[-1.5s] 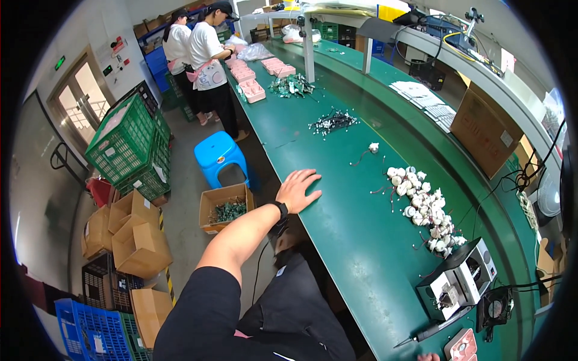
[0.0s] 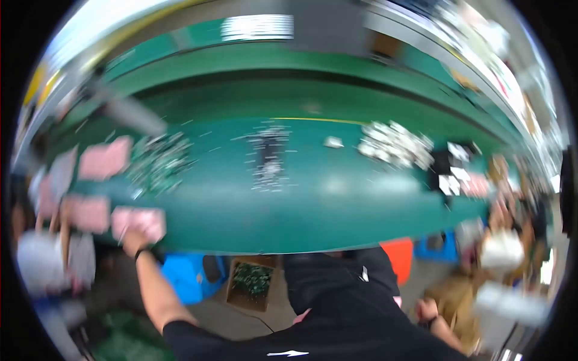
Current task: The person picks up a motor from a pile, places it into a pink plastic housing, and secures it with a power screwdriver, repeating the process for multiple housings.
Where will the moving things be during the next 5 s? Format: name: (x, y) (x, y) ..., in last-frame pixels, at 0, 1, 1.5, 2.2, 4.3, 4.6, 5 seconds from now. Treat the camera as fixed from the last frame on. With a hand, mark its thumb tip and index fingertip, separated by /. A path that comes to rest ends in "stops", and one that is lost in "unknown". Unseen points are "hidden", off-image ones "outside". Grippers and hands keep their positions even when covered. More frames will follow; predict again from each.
pink plastic housing: (125, 222) (358, 212) (419, 217) (426, 218) stops
pink plastic housing: (151, 225) (389, 219) (437, 219) (444, 217) stops
left hand: (140, 226)/(137, 227) (354, 232)/(352, 230) (407, 225)/(407, 223) (387, 199)/(376, 195) (463, 221)/(460, 211) (459, 234)/(456, 226) (422, 199)/(417, 189)
right hand: (416, 304)/(415, 310) (445, 217)/(447, 220) (445, 217)/(447, 220) (446, 215)/(445, 218) (500, 191)/(495, 192) (492, 202)/(490, 200) (489, 223)/(487, 220)

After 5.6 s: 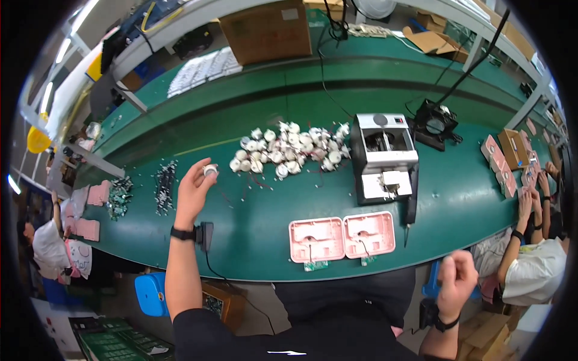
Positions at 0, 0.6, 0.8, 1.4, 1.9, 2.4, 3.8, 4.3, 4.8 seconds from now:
white motor with wires: (210, 171) (348, 274) (353, 281) (362, 286) (373, 242) (355, 238) (358, 233) stops
white motor with wires: (235, 164) (235, 164) (235, 164) (235, 164) (235, 164) (235, 164) (211, 179) (302, 252) (334, 277)
left hand: (215, 179)/(211, 165) (349, 281)/(334, 270) (356, 295)/(347, 276) (368, 290)/(365, 275) (362, 274)/(363, 257) (356, 268)/(361, 253) (216, 184)/(208, 166) (302, 257)/(301, 240) (330, 284)/(333, 267)
right hand: (447, 258)/(446, 262) (356, 281)/(350, 276) (363, 281)/(356, 282) (367, 291)/(363, 280) (382, 247)/(382, 236) (365, 246)/(359, 238) (429, 256)/(434, 251) (345, 279)/(348, 263) (347, 288)/(346, 282)

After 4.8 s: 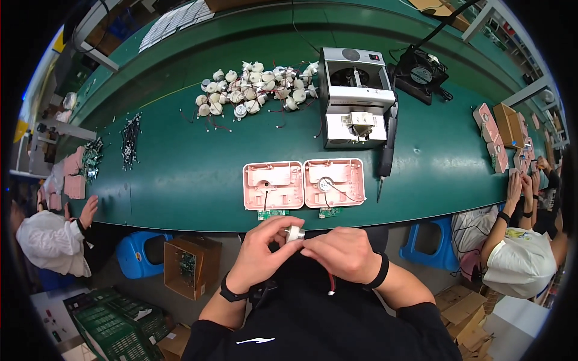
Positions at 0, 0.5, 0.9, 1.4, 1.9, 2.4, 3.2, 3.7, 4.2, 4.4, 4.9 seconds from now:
white motor with wires: (294, 235) (322, 270) (325, 287) (245, 190) (264, 189) stops
black power screwdriver: (389, 144) (389, 144) (389, 144) (389, 144) (389, 144) (389, 144) (470, 96) (397, 91) (385, 152) (377, 157) (369, 159)
left hand: (293, 242)/(297, 222) (328, 280)/(333, 258) (328, 298)/(330, 280) (257, 203)/(251, 185) (267, 196)/(260, 183) (260, 194)/(243, 170) (317, 218)/(325, 187) (320, 203)/(330, 182) (324, 203)/(331, 179) stops
right hand: (310, 249)/(309, 242) (332, 255)/(335, 253) (337, 276)/(340, 275) (362, 238)/(370, 226) (410, 192)/(415, 183) (400, 134)/(405, 131) (477, 56)/(463, 51) (383, 72)/(387, 72) (373, 138)/(381, 123) (359, 147)/(370, 134) (344, 152)/(357, 142)

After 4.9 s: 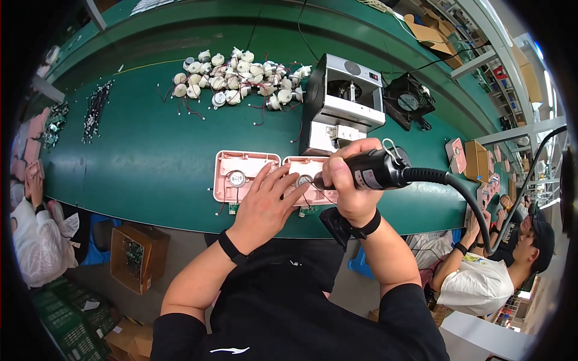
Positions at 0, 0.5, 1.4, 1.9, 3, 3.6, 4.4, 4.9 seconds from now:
pink plastic housing: (246, 177) (246, 177) (246, 177) (246, 177) (273, 190) (268, 188) (275, 188) (285, 188)
pink plastic housing: (312, 180) (312, 180) (312, 180) (312, 180) (332, 192) (333, 198) stops
white motor with wires: (237, 179) (237, 179) (237, 179) (237, 179) hidden (259, 190) (265, 191) (276, 192)
black power screwdriver: (365, 171) (426, 153) (341, 188) (331, 185) (431, 173) (304, 191) (342, 191) (419, 143)
left hand: (295, 208)/(307, 184) (292, 212)/(303, 171) (296, 210)/(292, 161) (295, 207)/(291, 161) (291, 213)/(273, 162) (259, 190)/(247, 159) (265, 190)/(250, 162) (273, 191)/(259, 164)
right hand: (334, 159)/(349, 151) (406, 124)/(414, 115) (321, 172)/(339, 156) (312, 174)/(329, 160) (414, 139)/(419, 131) (288, 179)/(307, 159) (315, 172)/(334, 153) (404, 106)/(406, 107)

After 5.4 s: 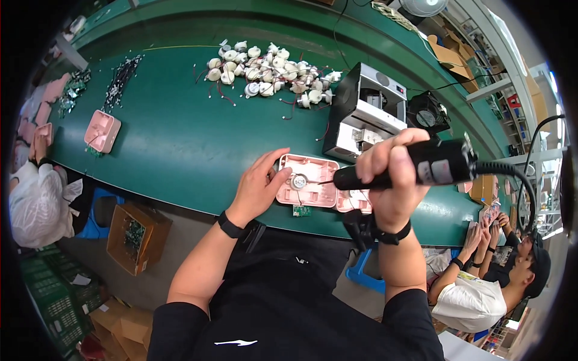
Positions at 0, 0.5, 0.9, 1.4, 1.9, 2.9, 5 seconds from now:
pink plastic housing: (307, 180) (301, 184) (302, 182) (300, 185) (298, 183) (310, 180) (327, 168)
pink plastic housing: (360, 192) (360, 192) (360, 192) (360, 192) (360, 192) (360, 192) (384, 179)
white motor with wires: (358, 189) (358, 189) (358, 189) (358, 189) (358, 189) (358, 189) (383, 181)
white motor with wires: (299, 181) (299, 181) (299, 181) (299, 181) (299, 181) (299, 181) (317, 169)
black power screwdriver: (405, 168) (331, 174) (331, 169) (329, 172) (326, 168) (435, 161) (410, 151)
left hand: (288, 173)/(284, 152) (290, 177)/(287, 155) (291, 175)/(287, 155) (291, 178)/(286, 158) (290, 176)/(285, 157) (289, 177)/(285, 151) (280, 185)/(278, 163)
right hand: (392, 147)/(398, 139) (302, 169)/(319, 151) (299, 164)/(316, 147) (295, 169)/(315, 149) (300, 162)/(317, 148) (455, 139)/(444, 126) (337, 181)/(345, 191)

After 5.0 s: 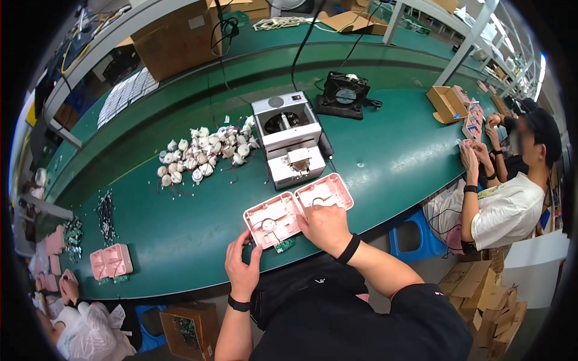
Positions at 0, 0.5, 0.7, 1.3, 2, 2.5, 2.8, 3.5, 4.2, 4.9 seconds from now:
pink plastic housing: (274, 220) (349, 181) (391, 151) (411, 142) stops
pink plastic housing: (324, 197) (391, 169) (419, 152) (433, 145) (439, 147) stops
white motor with wires: (319, 203) hidden hidden hidden hidden (435, 144) stops
white motor with wires: (268, 225) (346, 185) (371, 169) (412, 143) stops
pink plastic housing: (100, 264) (100, 264) (100, 264) (100, 264) (99, 276) (137, 271) (205, 256) (249, 239) stops
pink plastic housing: (118, 260) (118, 260) (118, 260) (118, 260) (119, 269) (168, 258) (253, 237) (303, 226) stops
white motor with wires: hidden hidden hidden (165, 192) (165, 192) (165, 192) (165, 192) (149, 195) (162, 191) (305, 289)
left hand: (257, 247)/(246, 232) (238, 251)/(230, 240) (253, 253)/(243, 245) (248, 256)/(239, 249) (110, 276)/(107, 277) (154, 272)/(151, 275) (233, 251)/(227, 256) (154, 194)/(147, 187) (165, 194)/(166, 188) (307, 290)/(313, 280)
right hand: (299, 216)/(311, 220) (377, 183)/(383, 186) (416, 157)/(420, 153) (429, 143)/(433, 143) (351, 234)/(355, 239) (343, 224)/(348, 228) (332, 222)/(339, 223) (333, 220)/(339, 222) (337, 218)/(341, 220) (305, 285)/(299, 277)

